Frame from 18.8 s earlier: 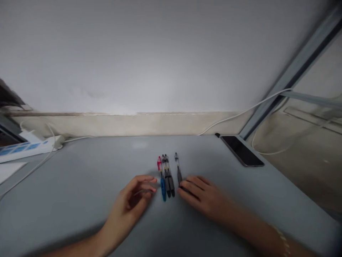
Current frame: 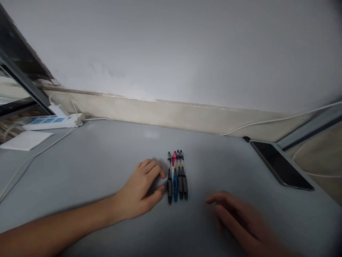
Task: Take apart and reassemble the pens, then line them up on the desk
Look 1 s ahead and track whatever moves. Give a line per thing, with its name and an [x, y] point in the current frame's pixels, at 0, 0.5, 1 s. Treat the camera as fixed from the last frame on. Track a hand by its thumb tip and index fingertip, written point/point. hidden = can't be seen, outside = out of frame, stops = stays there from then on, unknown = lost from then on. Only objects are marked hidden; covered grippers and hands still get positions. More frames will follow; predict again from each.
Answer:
black pen with gray grip: [170, 178] [181, 180] [185, 180]
left hand: [162, 188]/[166, 183] [169, 207]/[184, 186] [171, 213]/[186, 182]
right hand: [214, 206]/[206, 205] [218, 193]/[210, 192] [209, 200]/[200, 192]

